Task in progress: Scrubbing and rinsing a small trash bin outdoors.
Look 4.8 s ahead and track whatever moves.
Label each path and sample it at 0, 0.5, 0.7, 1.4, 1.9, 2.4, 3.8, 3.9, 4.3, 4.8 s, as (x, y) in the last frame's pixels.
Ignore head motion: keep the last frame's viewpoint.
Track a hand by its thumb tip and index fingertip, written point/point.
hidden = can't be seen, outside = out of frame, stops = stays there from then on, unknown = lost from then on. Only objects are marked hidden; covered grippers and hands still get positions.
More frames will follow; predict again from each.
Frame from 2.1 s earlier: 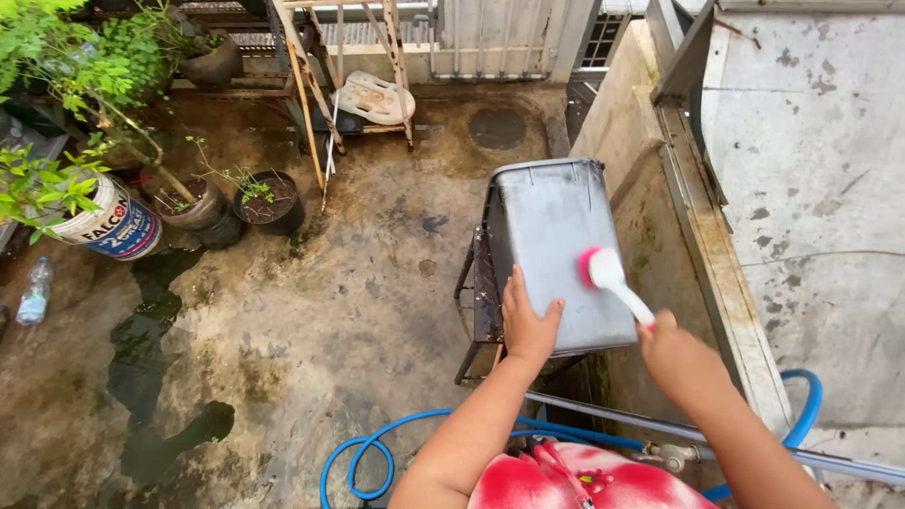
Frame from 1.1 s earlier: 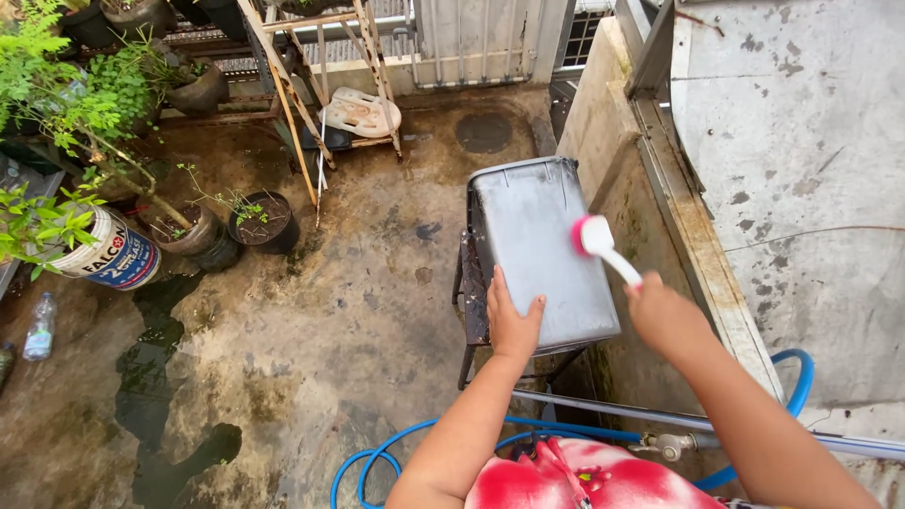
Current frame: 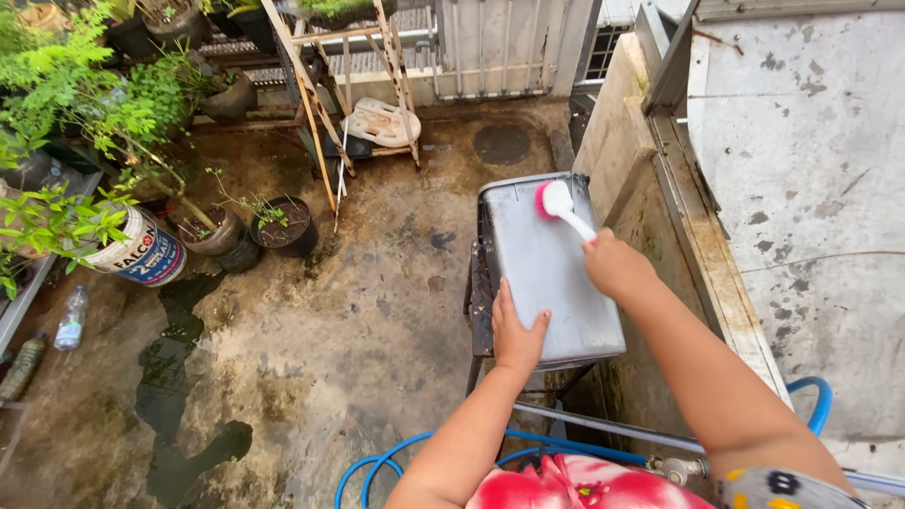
white and pink scrub brush: (573, 219) (608, 317) (602, 305) (599, 299) (533, 207) (607, 317) (586, 214) (584, 201) (621, 332) (572, 201)
right hand: (585, 245)/(601, 248) (632, 355)/(652, 359) (625, 340)/(644, 343) (622, 335)/(640, 338) (545, 230)/(560, 234) (630, 352)/(649, 354) (600, 240)/(615, 246) (592, 227)/(611, 233) (641, 371)/(662, 375) (582, 227)/(597, 233)

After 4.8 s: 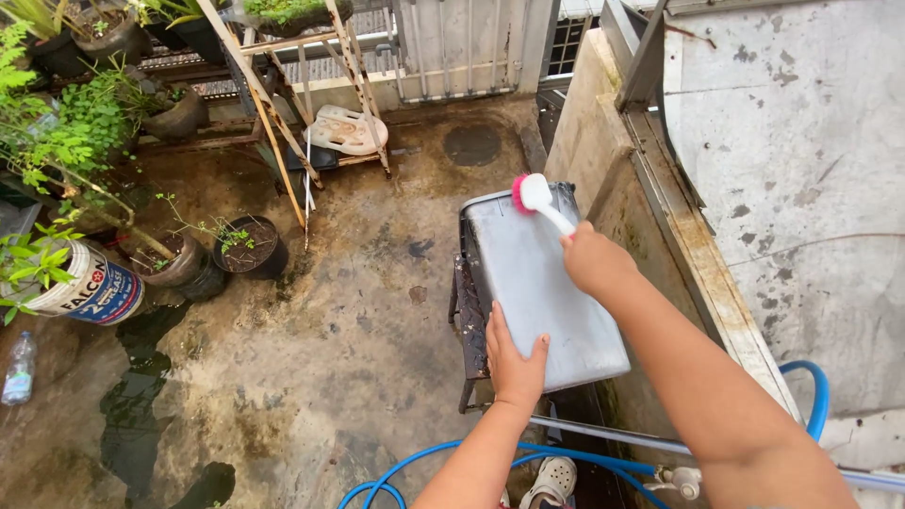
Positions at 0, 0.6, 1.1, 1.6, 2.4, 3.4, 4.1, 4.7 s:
white and pink scrub brush: (554, 215) (632, 343) (541, 234) (610, 314) (628, 330) (636, 326) (614, 291) (570, 213)
right hand: (568, 241)/(582, 246) (654, 387)/(673, 393) (553, 259)/(570, 262) (630, 348)/(649, 351) (652, 364)/(669, 368) (661, 365)/(678, 370) (635, 325)/(650, 329) (584, 236)/(599, 239)

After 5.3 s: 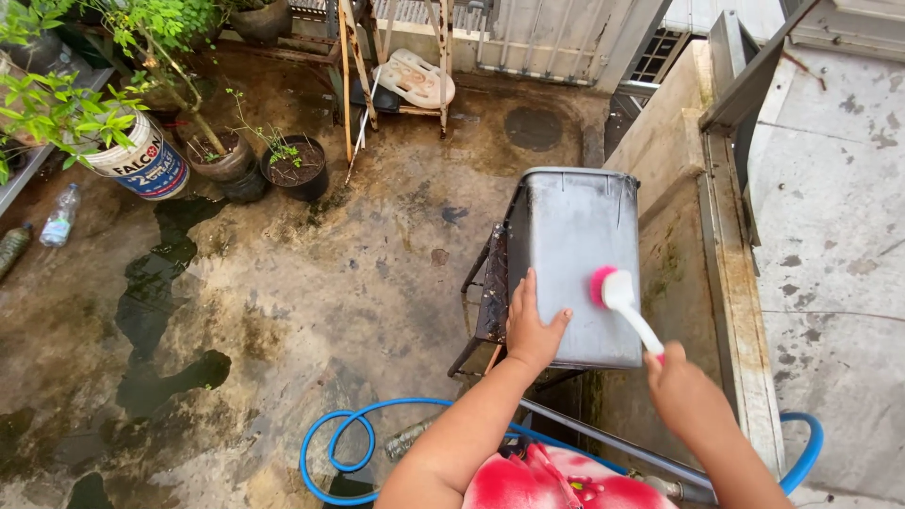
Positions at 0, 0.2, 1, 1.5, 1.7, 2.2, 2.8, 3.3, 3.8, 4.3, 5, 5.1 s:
white and pink scrub brush: (635, 318) (598, 239) (616, 305) (569, 234) (611, 300) (594, 212) (661, 341) (616, 226) (626, 318) (599, 235) (598, 218) (592, 209)
right hand: (650, 359)/(670, 367) (609, 270)/(626, 277) (630, 344)/(649, 351) (581, 264)/(596, 272) (625, 338)/(642, 345) (602, 240)/(615, 247) (676, 383)/(690, 391) (622, 254)/(637, 263) (641, 354)/(659, 361) (608, 266)/(624, 272) (604, 246)/(617, 254) (596, 234)/(611, 242)

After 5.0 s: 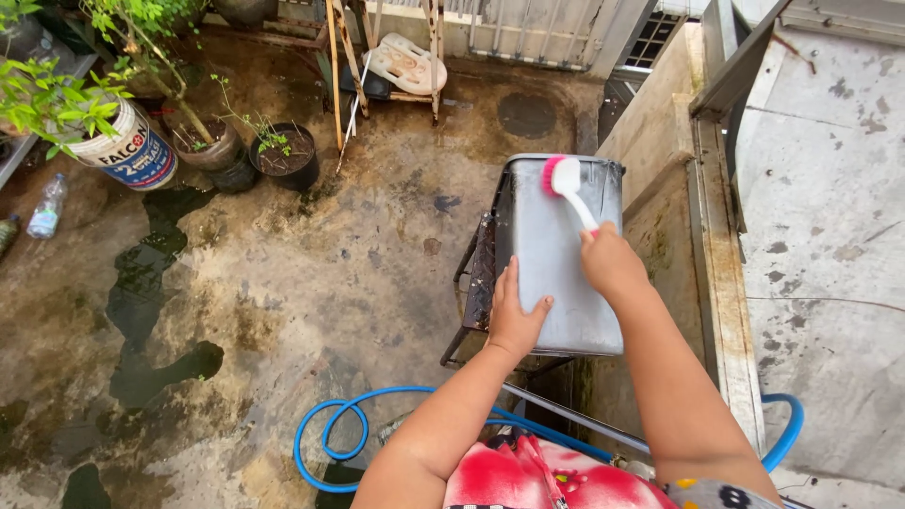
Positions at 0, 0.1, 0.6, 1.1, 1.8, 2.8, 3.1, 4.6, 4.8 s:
white and pink scrub brush: (580, 205) (574, 196) (617, 316) (583, 211) (599, 233) (600, 223) (608, 252) (634, 243) (627, 239)
right hand: (585, 233)/(599, 241) (577, 221)/(593, 229) (628, 359)/(648, 367) (588, 239)/(603, 246) (609, 266)/(621, 273) (606, 250)/(619, 257) (615, 284)/(629, 291) (638, 270)/(649, 280) (629, 266)/(642, 276)

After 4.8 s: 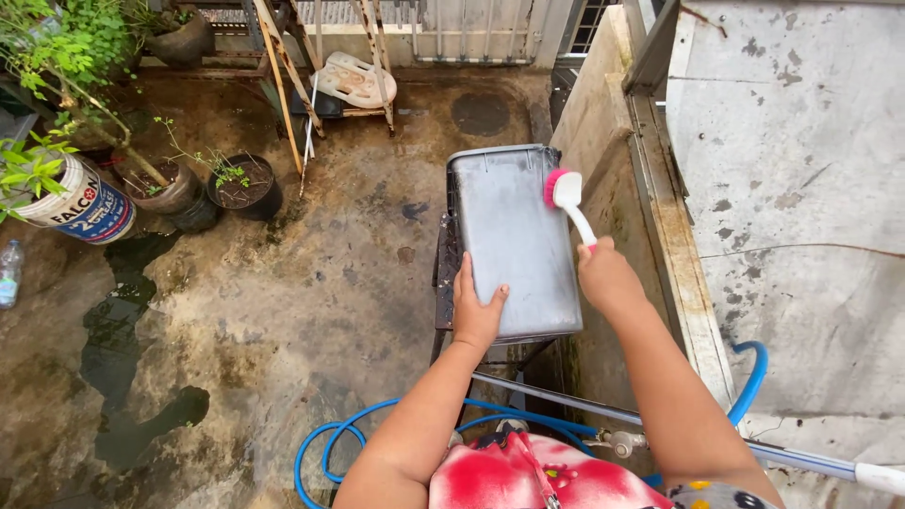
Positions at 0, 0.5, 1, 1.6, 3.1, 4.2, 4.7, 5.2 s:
gray plastic trash bin: (515, 240) (515, 242) (502, 240) (455, 247) (516, 259) stops
white and pink scrub brush: (578, 218) (584, 300) (585, 221) (546, 288) (520, 270) (508, 208) (452, 300) (488, 233)
left hand: (505, 288)/(464, 253) (506, 290)/(465, 254) (490, 287)/(449, 253) (411, 300)/(386, 280) (508, 287)/(483, 277) (493, 232)/(496, 212) (436, 339)/(439, 307) (472, 265)/(477, 237)
right hand: (584, 244)/(598, 251) (597, 337)/(614, 341) (581, 236)/(583, 257) (532, 301)/(536, 308) (526, 291)/(528, 291) (526, 289)/(545, 266) stops

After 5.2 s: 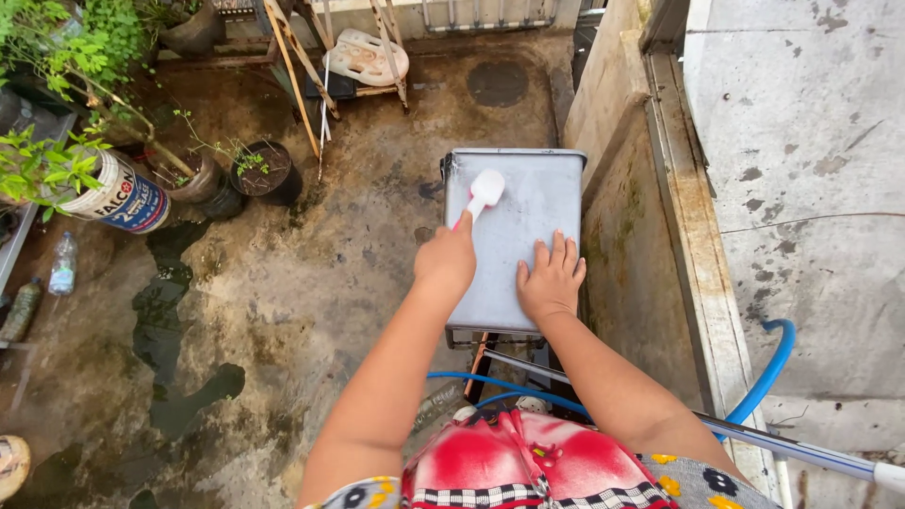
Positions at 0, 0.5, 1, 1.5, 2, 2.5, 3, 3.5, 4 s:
white and pink scrub brush: (472, 211) (474, 259) (493, 224) (457, 267) (498, 198) (458, 274) (513, 189) (458, 285) (524, 198)
left hand: (457, 244)/(463, 215) (450, 291)/(460, 264) (474, 258)/(481, 231) (435, 303)/(444, 274) (482, 227)/(488, 203) (435, 307)/(443, 277) (492, 215)/(503, 189) (433, 311)/(442, 286) (507, 225)/(515, 197)
right hand: (521, 266)/(539, 242) (528, 265)/(538, 242) (529, 266)/(551, 241) (544, 277)/(556, 254) (556, 274)/(583, 258) (566, 277)/(578, 261) stops

